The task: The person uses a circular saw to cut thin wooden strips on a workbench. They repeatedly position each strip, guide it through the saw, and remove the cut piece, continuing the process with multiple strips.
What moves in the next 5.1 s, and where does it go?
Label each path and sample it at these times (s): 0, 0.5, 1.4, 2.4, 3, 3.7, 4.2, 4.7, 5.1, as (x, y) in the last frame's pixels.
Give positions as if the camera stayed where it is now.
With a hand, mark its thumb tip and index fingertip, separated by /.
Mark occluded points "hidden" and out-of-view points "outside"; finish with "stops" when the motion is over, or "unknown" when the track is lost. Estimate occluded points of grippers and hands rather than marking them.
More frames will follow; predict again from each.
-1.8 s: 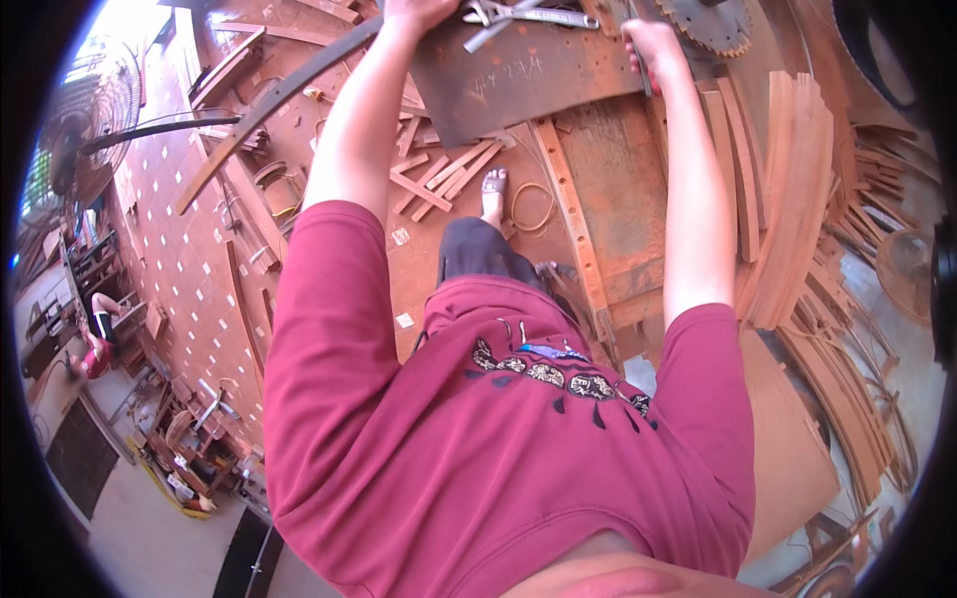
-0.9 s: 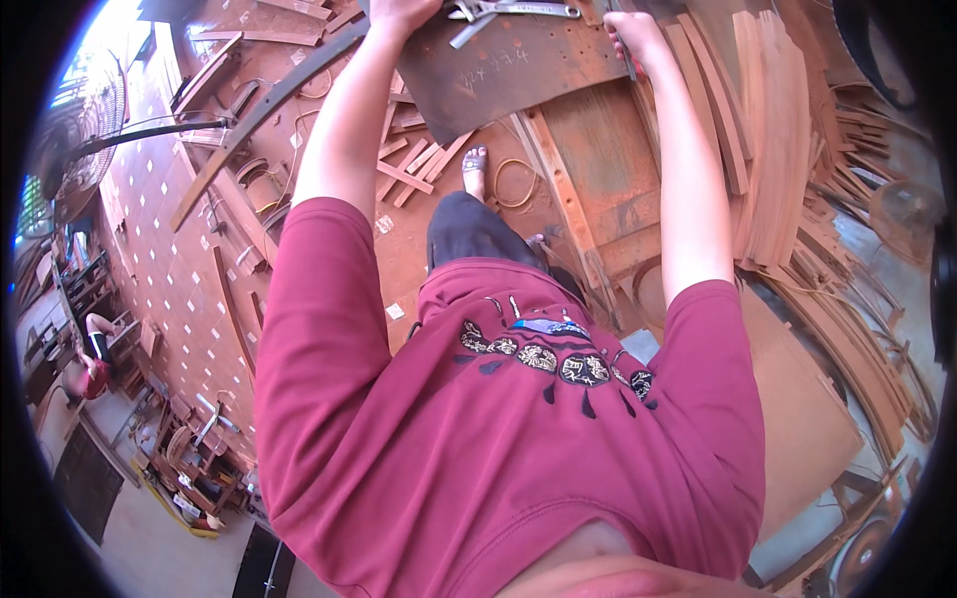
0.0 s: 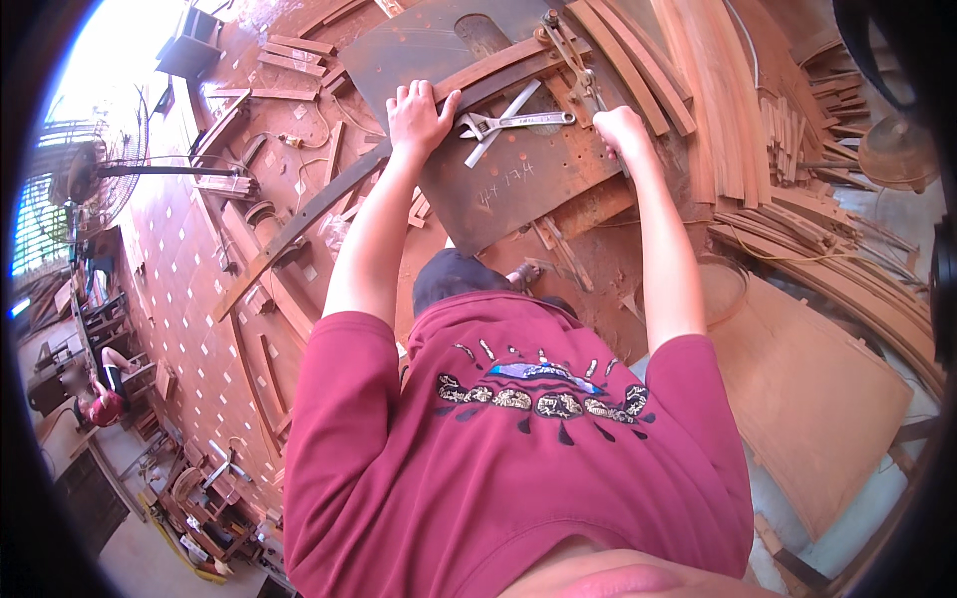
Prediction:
sliding metal saw table with long guide arm: (486, 127) (456, 80) (409, 13) (475, 104) (502, 116) (507, 133) (480, 120) stops
toggle clamp with red handle: (589, 87) (544, 33) outside (580, 76) (599, 91) stops
curved reddish wooden strip: (476, 73) (444, 25) outside (477, 61) (389, 77) hidden hidden hidden hidden
curved orange-brown wooden strip: (622, 64) (622, 64) (622, 64) (622, 64) (622, 64) (622, 64) (623, 61) outside (459, 69)
left hand: (457, 95)/(427, 94) (421, 46)/(396, 50) outside (447, 81)/(421, 85) (343, 101)/(323, 96) (308, 185)/(298, 171) (312, 202)/(310, 193) (416, 16)/outside (439, 85)/(428, 67)
right hand: (599, 122)/(603, 139) (561, 65)/(566, 75) outside (594, 111)/(601, 114) (623, 124)/(632, 124) (633, 149)/(646, 137) (628, 99)/(649, 91) outside (493, 64)/(479, 43)

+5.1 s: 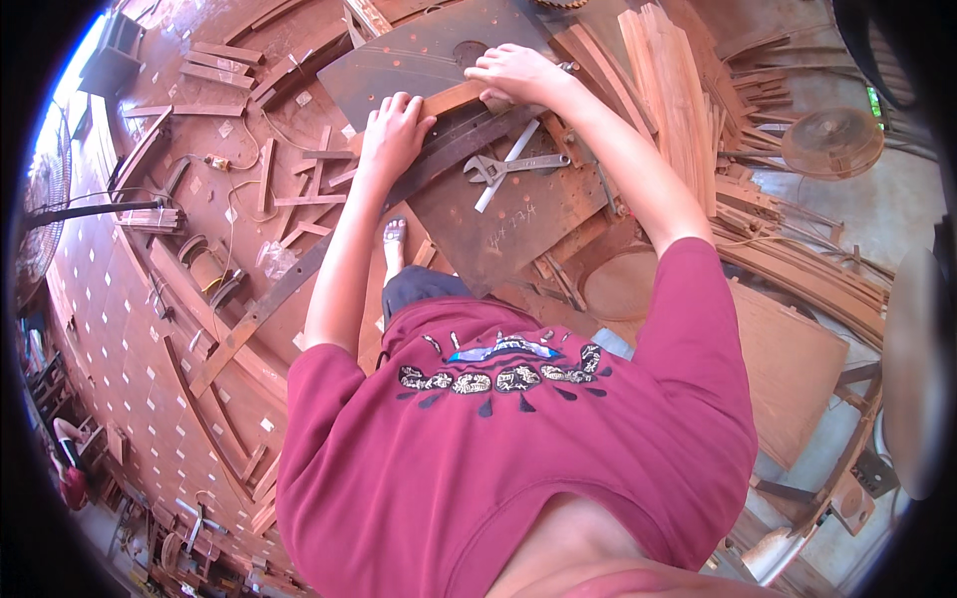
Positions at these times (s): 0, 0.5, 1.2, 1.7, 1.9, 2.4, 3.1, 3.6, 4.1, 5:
sliding metal saw table with long guide arm: (471, 149) (471, 149) (471, 149) (471, 149) (451, 128) (391, 47) (358, 4) (381, 35) (456, 131) (460, 144)
toggle clamp with red handle: (591, 135) (590, 129) (596, 133) (587, 137) (568, 115) (495, 17) outside outside (575, 111) (569, 120)
curved orange-brown wooden strip: (446, 100) (451, 99) (472, 110) (469, 115) (450, 96) (381, 18) outside outside (449, 91) (445, 102)
left hand: (432, 120)/(417, 98) (445, 116)/(431, 107) (481, 131)/(453, 113) (481, 132)/(452, 112) (463, 109)/(434, 94) (390, 24)/(366, 15) outside (380, 5)/(355, 2) (474, 118)/(436, 90) (470, 127)/(433, 101)
right hand: (485, 97)/(471, 74) (603, 168)/(616, 176) (617, 160)/(635, 167) (594, 171)/(599, 173) (571, 162)/(572, 168) (508, 70)/(513, 76) (465, 12)/(470, 19) (500, 45)/(505, 46) (581, 164)/(587, 163) (585, 176)/(583, 177)

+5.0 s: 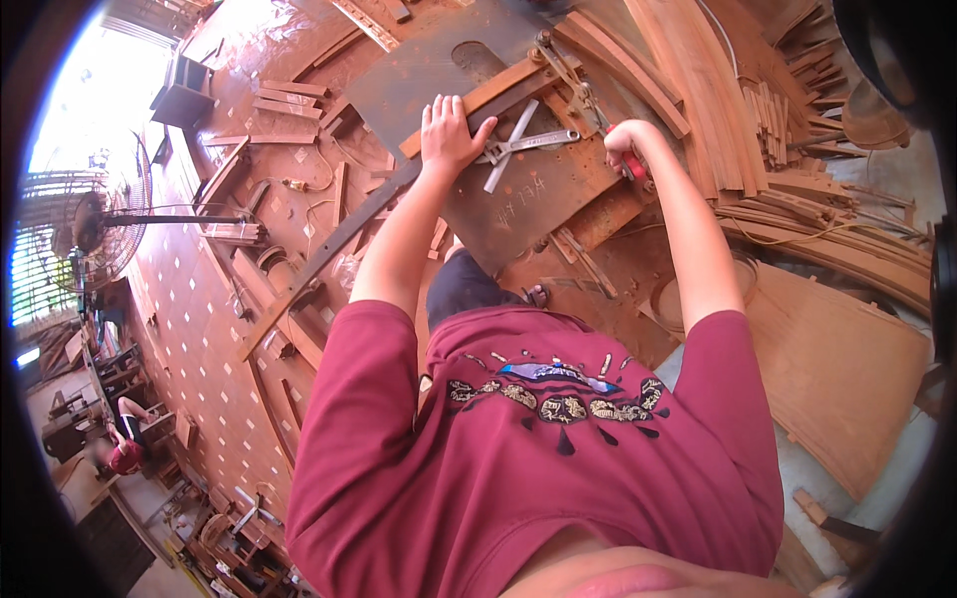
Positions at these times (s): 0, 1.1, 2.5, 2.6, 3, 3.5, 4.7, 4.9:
sliding metal saw table with long guide arm: (486, 138) (392, 32) (487, 141) (485, 141) (471, 131) (442, 73) (398, 33) (405, 41)
toggle clamp with red handle: (591, 105) outside (605, 109) (608, 107) (596, 93) (530, 30) outside (497, 6)
curved orange-brown wooden strip: (473, 102) (381, 5) (480, 105) (481, 106) (466, 94) (410, 51) (394, 13) (398, 22)
left hand: (492, 120)/(456, 100) (387, 12)/(366, 7) (348, 201)/(348, 222) (345, 201)/(347, 222) (333, 195)/(332, 216) (303, 131)/(301, 145) (401, 31)/(374, 21) (405, 42)/(377, 32)
right hand: (620, 163)/(621, 167) (471, 5)/(486, 19) (610, 136)/(618, 150) (612, 137)/(619, 151) (601, 121)/(607, 134) (538, 53)/(546, 65) (500, 20)/(509, 30) (508, 30)/(517, 39)

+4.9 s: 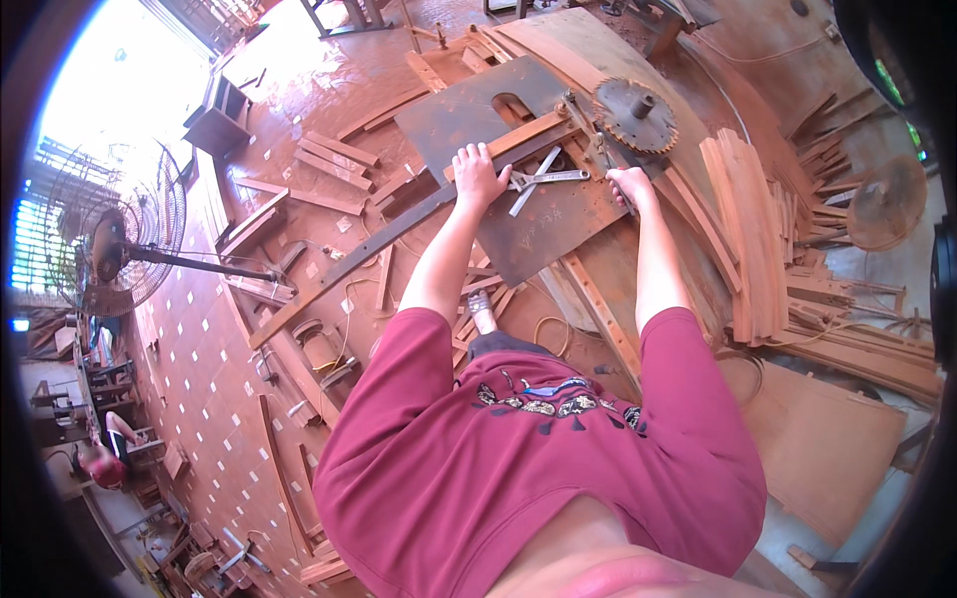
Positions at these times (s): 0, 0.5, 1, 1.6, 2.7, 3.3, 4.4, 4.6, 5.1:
sliding metal saw table with long guide arm: (511, 167) (566, 239) (592, 280) (561, 227) (489, 137) (513, 155) (595, 275) (590, 277) (589, 283)
toggle clamp with red handle: (600, 147) (652, 227) (674, 279) (642, 226) (574, 125) (588, 139) (679, 268) stops
curved orange-brown wooden strip: (505, 142) (566, 216) (601, 259) (566, 206) (490, 118) (500, 130) (600, 258) (600, 261) (597, 266)
left hand: (510, 167)/(481, 147) (564, 248)/(537, 224) (589, 296)/(565, 276) (555, 244)/(531, 223) (489, 141)/(464, 128) (503, 153)/(472, 139) (598, 289)/(569, 273) stops
right hand: (607, 175)/(613, 186) (656, 258)/(663, 264) (678, 307)/(682, 312) (650, 258)/(653, 263) (580, 148)/(585, 155) (596, 164)/(599, 172) (686, 300)/(687, 307) (685, 303)/(687, 308) (689, 307)/(691, 309)

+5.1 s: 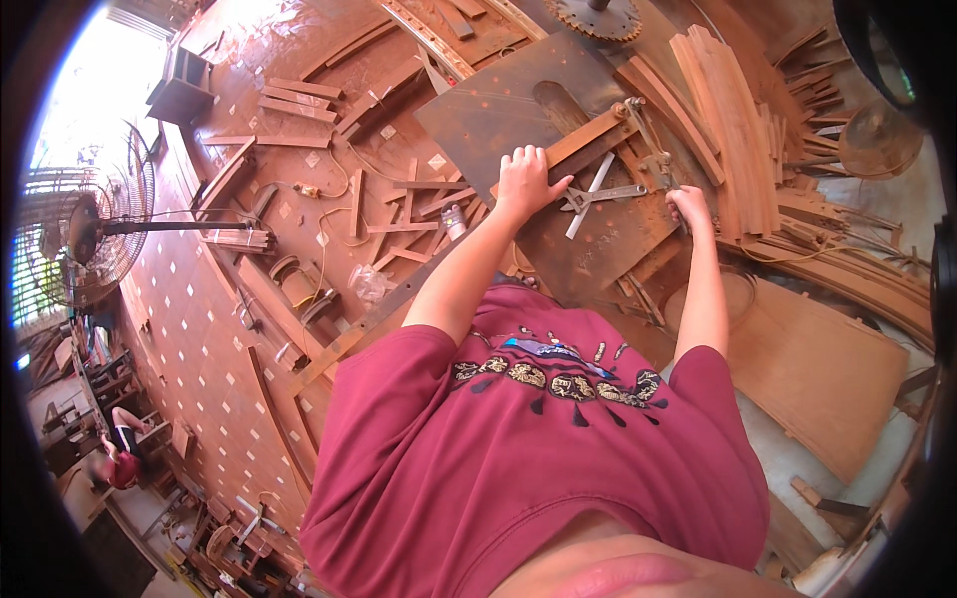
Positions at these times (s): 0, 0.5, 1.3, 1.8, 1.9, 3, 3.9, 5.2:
sliding metal saw table with long guide arm: (553, 172) (528, 141) (442, 53) (438, 49) (443, 53) (549, 168) (482, 93) hidden
toggle clamp with red handle: (659, 161) (634, 126) (533, 21) (529, 19) (533, 24) (651, 158) (579, 70) hidden
curved orange-brown wooden strip: (559, 151) (527, 115) (436, 26) (436, 24) (441, 26) (558, 145) (482, 63) hidden
left hand: (569, 179)/(536, 165) (538, 142)/(503, 130) (443, 44)/(412, 41) (442, 43)/(411, 41) (445, 46)/(414, 44) (562, 177)/(526, 164) (486, 90)/(452, 82) (428, 41)/(399, 43)
right hand: (667, 198)/(670, 200) (644, 160)/(646, 165) (548, 49)/(552, 53) (542, 44)/(548, 53) (545, 48)/(552, 57) (662, 192)/(665, 200) (594, 104)/(598, 113) (549, 61)/(558, 72)

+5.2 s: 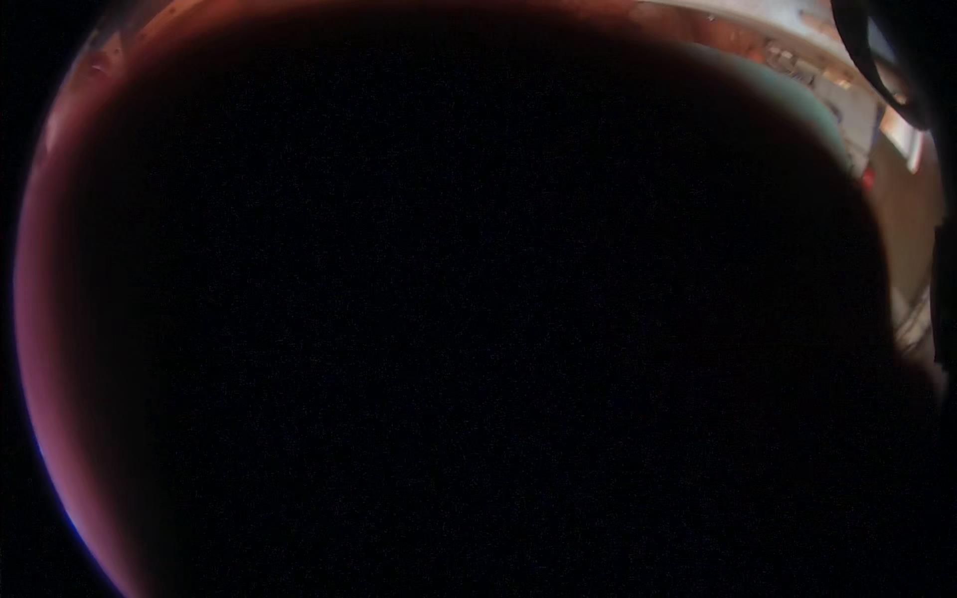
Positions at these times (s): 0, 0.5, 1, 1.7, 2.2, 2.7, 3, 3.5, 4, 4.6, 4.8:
sliding metal saw table with long guide arm: hidden (129, 243) (165, 191) (275, 85) (261, 104) (154, 184) (123, 215) (108, 245) (121, 224) (228, 117) (272, 87)
toggle clamp with red handle: hidden hidden (128, 53) outside outside (137, 40) (93, 91) (69, 130) (83, 98) outside outside
curved orange-brown wooden strip: hidden (87, 280) (116, 205) (247, 84) (216, 109) (124, 194) (95, 228) (84, 260) (92, 242) (193, 120) (234, 84)
left hand: (103, 266)/(110, 296) (106, 269)/(110, 307) (143, 195)/(140, 241) (287, 74)/(255, 124) (255, 91)/(228, 143) (155, 176)/(144, 227) (122, 214)/(116, 259) (103, 242)/(103, 282) (110, 222)/(110, 264) (230, 100)/(205, 153) (275, 70)/(243, 123)
right hand: (125, 78)/(143, 59) (92, 155)/(97, 127) (169, 24)/(169, 12) outside outside (183, 4)/outside (130, 52)/(140, 35) (94, 97)/(102, 73) (120, 65)/(129, 44) outside outside

